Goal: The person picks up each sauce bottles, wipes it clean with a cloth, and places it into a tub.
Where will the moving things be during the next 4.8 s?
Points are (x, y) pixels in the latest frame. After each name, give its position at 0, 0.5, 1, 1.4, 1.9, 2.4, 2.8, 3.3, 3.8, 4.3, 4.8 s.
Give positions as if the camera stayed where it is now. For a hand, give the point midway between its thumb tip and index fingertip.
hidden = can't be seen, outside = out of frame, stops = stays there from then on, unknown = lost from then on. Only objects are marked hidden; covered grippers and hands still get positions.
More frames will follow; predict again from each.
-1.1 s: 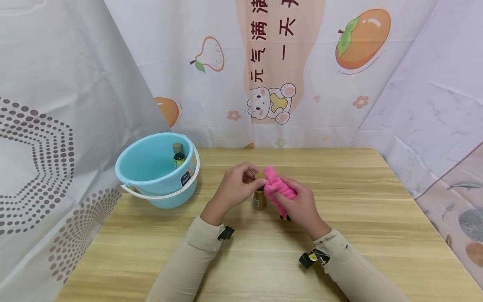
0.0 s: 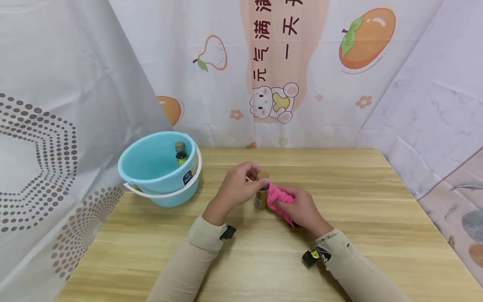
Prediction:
pink cloth: (279, 200) (279, 201) (280, 193) (280, 189) (279, 190) (278, 197) (278, 200) (279, 200) (280, 194) (280, 190) (278, 196)
right hand: (272, 196) (272, 196) (274, 190) (276, 186) (275, 187) (271, 193) (271, 196) (272, 197) (275, 188) (274, 187) (270, 192)

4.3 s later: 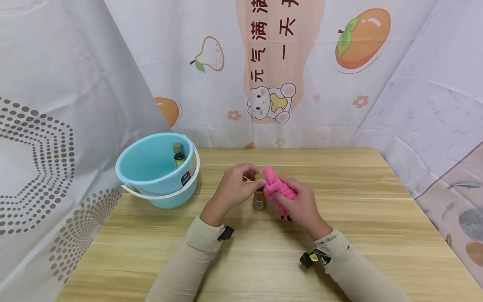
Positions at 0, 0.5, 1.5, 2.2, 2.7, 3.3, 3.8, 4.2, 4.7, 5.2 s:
pink cloth: (278, 190) (277, 196) (276, 201) (277, 196) (277, 190) (277, 192) (275, 196) (275, 201) (275, 201) (277, 197)
right hand: (272, 187) (269, 192) (270, 199) (271, 192) (273, 188) (271, 189) (268, 195) (269, 199) (270, 199) (271, 194)

